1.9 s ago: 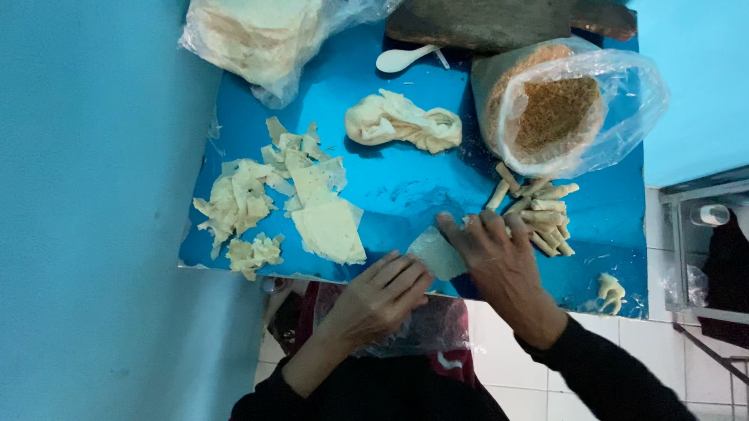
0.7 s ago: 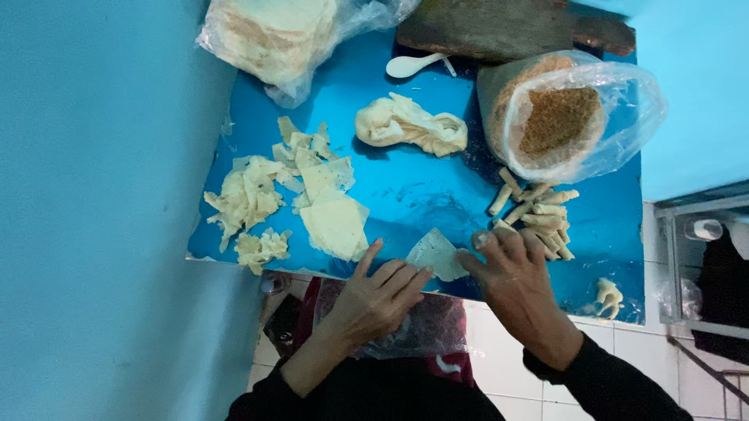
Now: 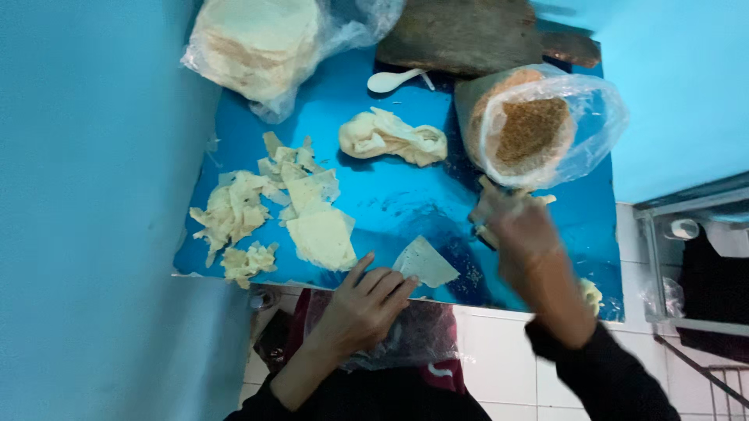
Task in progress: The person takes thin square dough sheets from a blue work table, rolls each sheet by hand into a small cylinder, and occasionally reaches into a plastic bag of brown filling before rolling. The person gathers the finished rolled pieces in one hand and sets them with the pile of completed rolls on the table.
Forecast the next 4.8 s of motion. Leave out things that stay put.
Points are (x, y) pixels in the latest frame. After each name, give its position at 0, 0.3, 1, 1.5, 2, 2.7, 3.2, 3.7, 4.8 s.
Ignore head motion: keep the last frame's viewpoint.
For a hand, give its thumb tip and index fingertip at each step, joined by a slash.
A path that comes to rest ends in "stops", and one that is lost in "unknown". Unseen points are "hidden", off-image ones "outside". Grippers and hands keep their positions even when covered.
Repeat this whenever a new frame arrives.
left hand: (405, 304)/(413, 280) (405, 304)/(414, 280) (399, 270)/(393, 266) (390, 263)/(386, 263) (398, 264)/(397, 254) (404, 279)/(408, 261) (404, 279)/(412, 263) (411, 276)/(412, 264) (413, 265)/(414, 262)
right hand: (500, 236)/(478, 214) (514, 144)/(525, 121) (522, 147)/(555, 126) (416, 274)/(420, 261) (452, 273)/(454, 252) (448, 277)/(451, 240) (431, 298)/(434, 253) (432, 264)/(430, 235) (435, 268)/(436, 230)

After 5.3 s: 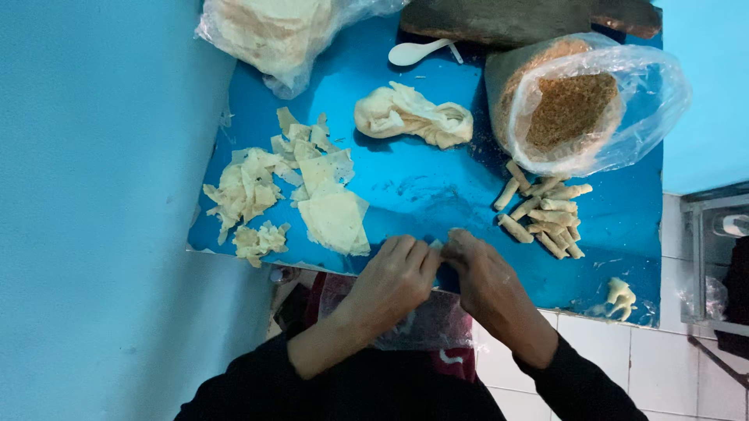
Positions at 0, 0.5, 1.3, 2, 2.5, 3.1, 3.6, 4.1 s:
thin dough sheet: (438, 248) (433, 241) (521, 191) stops
thin dough sheet: (334, 221) (334, 221) (359, 219) (428, 260) (442, 257) (441, 268) (440, 262) (434, 262)
left hand: (420, 270)/(422, 257) (442, 267)/(427, 211) (354, 223)/(352, 216) (422, 263)/(419, 241) (424, 269)/(422, 254) (444, 283)/(445, 266) (431, 289)/(427, 257) (415, 293)/(425, 277)
right hand: (452, 264)/(453, 237) (464, 271)/(447, 226) (431, 246)/(463, 196) (454, 273)/(480, 221) (454, 262)/(477, 210) (464, 271)/(480, 216) (557, 238)/(495, 210) (478, 306)/(455, 246)

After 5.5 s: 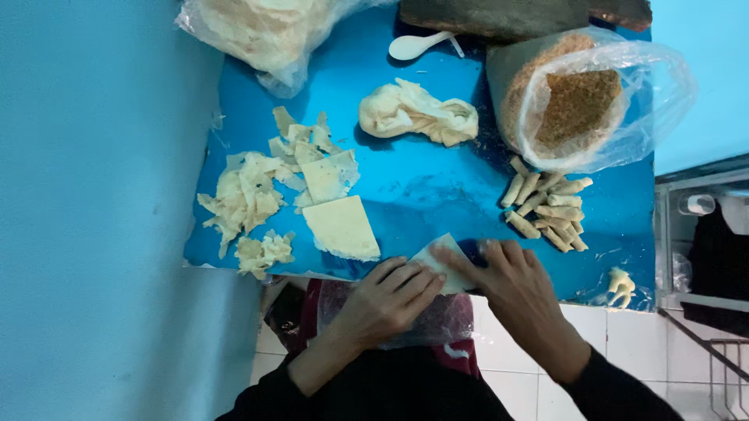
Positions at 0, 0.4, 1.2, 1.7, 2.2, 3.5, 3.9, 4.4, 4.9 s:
thin dough sheet: (444, 263) (442, 259) (448, 267) (447, 267) (415, 259) (440, 232) (459, 240) (433, 248) (438, 247)
left hand: (424, 298)/(439, 277) (420, 298)/(439, 276) (417, 297)/(435, 277) (420, 297)/(423, 288) (418, 295)/(418, 283) (440, 223)/(429, 219) (446, 273)/(462, 261) (411, 288)/(424, 276) (411, 256)/(401, 252)
right hand: (485, 273)/(439, 243) (494, 287)/(444, 257) (551, 234)/(524, 213) (535, 128)/(550, 100) (584, 104)/(602, 85) (540, 241)/(550, 227) (560, 249)/(570, 237) (440, 250)/(449, 240) (464, 266)/(454, 254)

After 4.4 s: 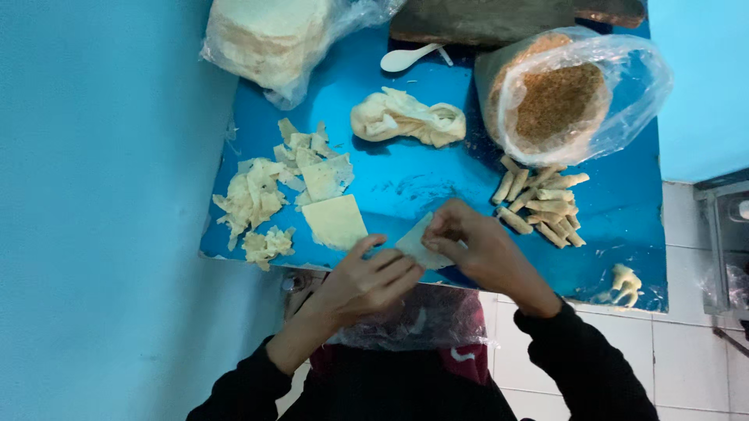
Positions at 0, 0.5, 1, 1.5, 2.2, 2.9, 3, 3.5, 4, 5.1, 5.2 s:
thin dough sheet: (424, 242) (428, 242) (436, 243) (432, 242) (428, 229) (427, 223) (428, 221) (430, 240) (420, 229) hidden hidden
thin dough sheet: hidden hidden hidden hidden hidden hidden hidden (337, 225) hidden (360, 217) (365, 217)
left hand: (403, 281)/(415, 269) (403, 251)/(394, 247) (407, 256)/(409, 246) (408, 270)/(422, 253) (421, 263)/(420, 245) (415, 254)/(419, 243) (416, 247)/(416, 239) (417, 276)/(418, 246) (361, 226)/(339, 191) (354, 225)/(346, 209) (358, 228)/(352, 213)
right hand: (429, 244)/(438, 234) (454, 260)/(442, 247) (469, 252)/(470, 236) (456, 257)/(454, 229) (446, 246)/(437, 214) (441, 244)/(440, 218) (446, 240)/(437, 216) (459, 269)/(440, 243) (439, 243)/(428, 198) (369, 218)/(382, 187) (374, 217)/(387, 189)

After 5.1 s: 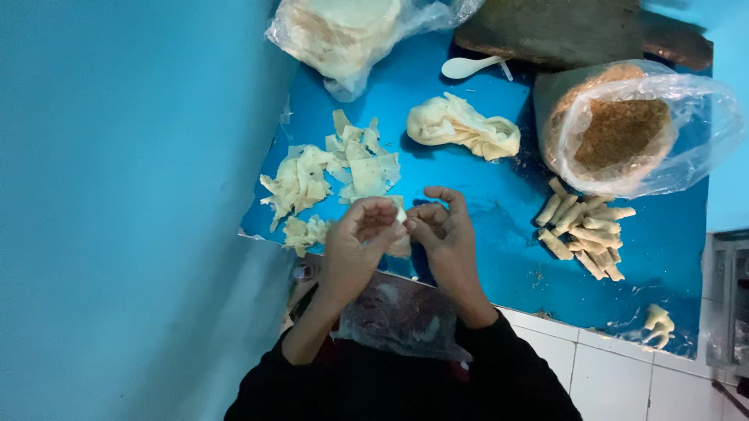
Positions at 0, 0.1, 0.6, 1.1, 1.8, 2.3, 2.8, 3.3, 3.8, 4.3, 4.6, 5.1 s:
thin dough sheet: (399, 218) (404, 218) (451, 229) (482, 247) (515, 270) (485, 254) (485, 254) (479, 259) (475, 257) (478, 263) stops
thin dough sheet: hidden hidden hidden hidden (398, 231) (356, 202) stops
left hand: (395, 225)/(389, 208) (400, 229)/(394, 212) (401, 230)/(395, 205) (483, 265)/(480, 251) (390, 217)/(394, 213) (447, 274)/(456, 255) (454, 295)/(456, 279) (447, 293)/(464, 282) (449, 293)/(466, 281) (449, 295)/(465, 283) (451, 295)/(465, 282) (445, 271)/(441, 255)
right hand: (410, 220)/(427, 191) (415, 220)/(431, 194) (487, 221)/(498, 191) (500, 249)/(519, 219) (539, 267)/(529, 240) (538, 282)/(541, 254) (667, 359)/(654, 311) (534, 281)/(501, 252) (506, 282)/(477, 243) (601, 230)/(571, 215) (588, 136)/(607, 109) (600, 153)/(628, 129)

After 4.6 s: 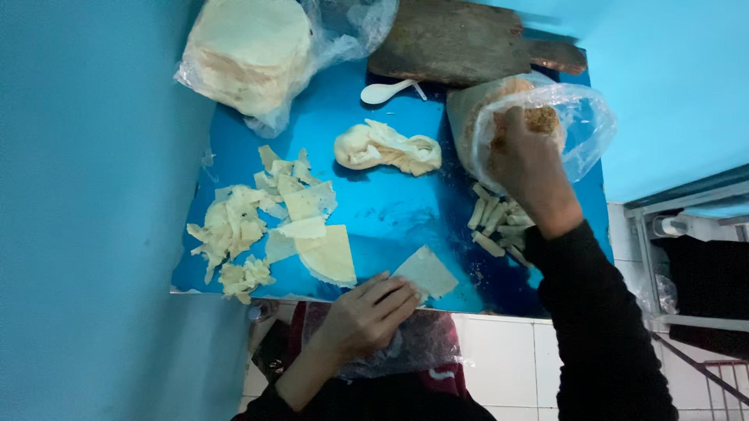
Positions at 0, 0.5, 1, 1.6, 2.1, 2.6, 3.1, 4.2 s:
left hand: (404, 311)/(415, 295) (393, 289)/(386, 274) (395, 278)/(386, 278) (403, 291)/(406, 279) (407, 292)/(416, 282) (410, 292)/(417, 273) (418, 269)/(412, 267) (426, 305)/(418, 259)
right hand: (497, 144)/(507, 119) (509, 158)/(526, 134) (441, 289)/(430, 272) (456, 284)/(458, 260) (439, 304)/(443, 263) (430, 271)/(430, 240) (432, 275)/(429, 235) (448, 304)/(436, 264)

